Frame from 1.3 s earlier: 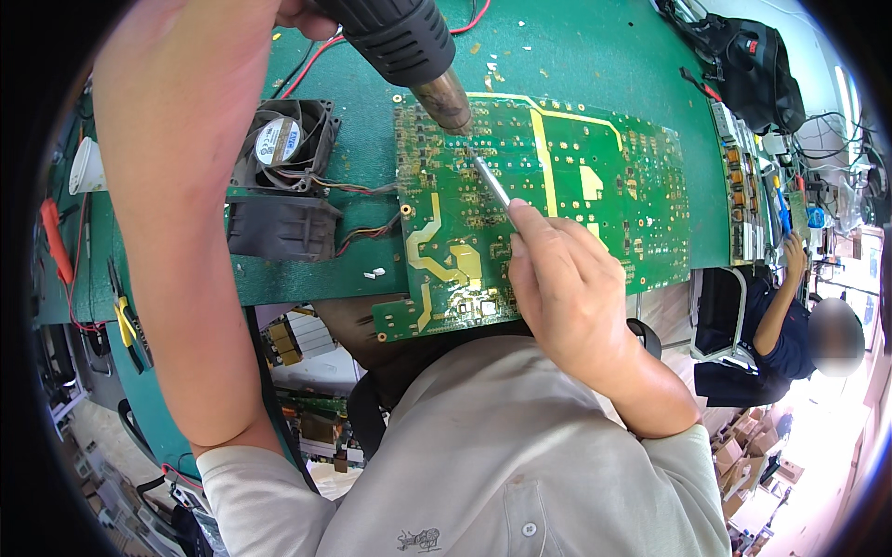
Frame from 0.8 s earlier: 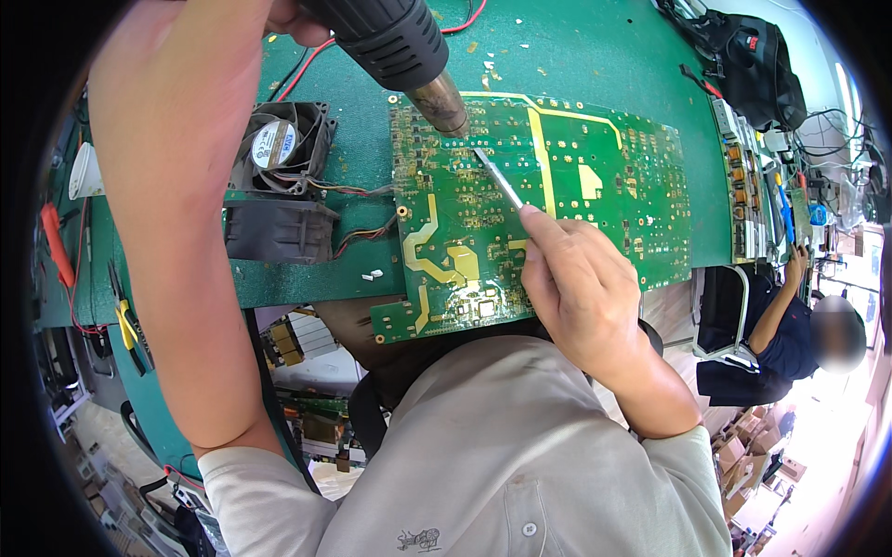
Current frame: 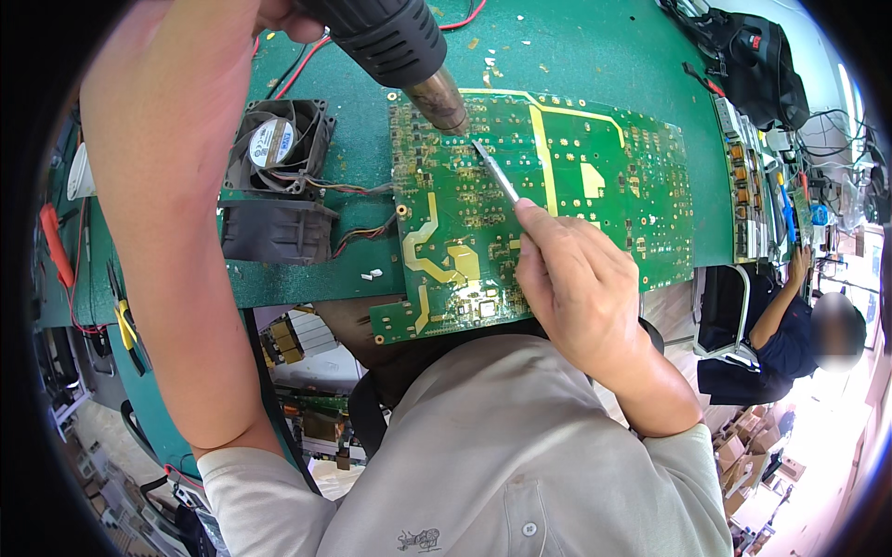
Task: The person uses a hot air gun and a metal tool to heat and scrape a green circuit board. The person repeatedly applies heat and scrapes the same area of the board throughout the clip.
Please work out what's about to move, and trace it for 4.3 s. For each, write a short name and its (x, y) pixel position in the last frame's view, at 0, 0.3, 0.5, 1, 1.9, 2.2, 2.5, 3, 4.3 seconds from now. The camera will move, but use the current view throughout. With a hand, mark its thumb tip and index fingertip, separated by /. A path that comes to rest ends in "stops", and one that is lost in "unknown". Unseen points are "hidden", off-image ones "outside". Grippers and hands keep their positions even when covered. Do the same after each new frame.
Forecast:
black hot air gun: (378, 21) (377, 21) (378, 19) (382, 25) (373, 20) (375, 21) (400, 21) (413, 20) (397, 14)
silver metal scraping tool: (507, 188) (522, 193) (521, 191) (513, 190) (524, 189) (522, 189) (546, 191) (524, 194) (524, 192)
right hand: (533, 243)/(523, 203) (545, 244)/(535, 207) (545, 240)/(531, 206) (535, 249)/(527, 202) (547, 248)/(537, 207) (543, 241)/(532, 206) (559, 249)/(557, 210) (545, 253)/(531, 211) (538, 248)/(537, 206)

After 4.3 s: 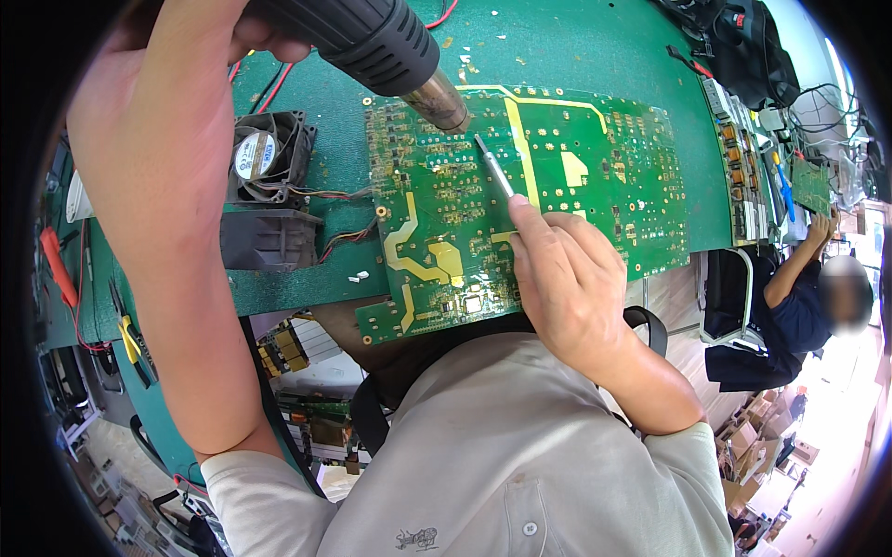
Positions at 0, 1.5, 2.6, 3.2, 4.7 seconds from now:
black hot air gun: (348, 22) (334, 21) (332, 18) (334, 20) (285, 8)
silver metal scraping tool: (505, 185) (522, 185) (530, 190) (526, 184) (622, 109)
right hand: (524, 240)/(517, 198) (540, 245)/(533, 199) (540, 245)/(542, 199) (549, 248)/(538, 197) (642, 129)/(624, 122)

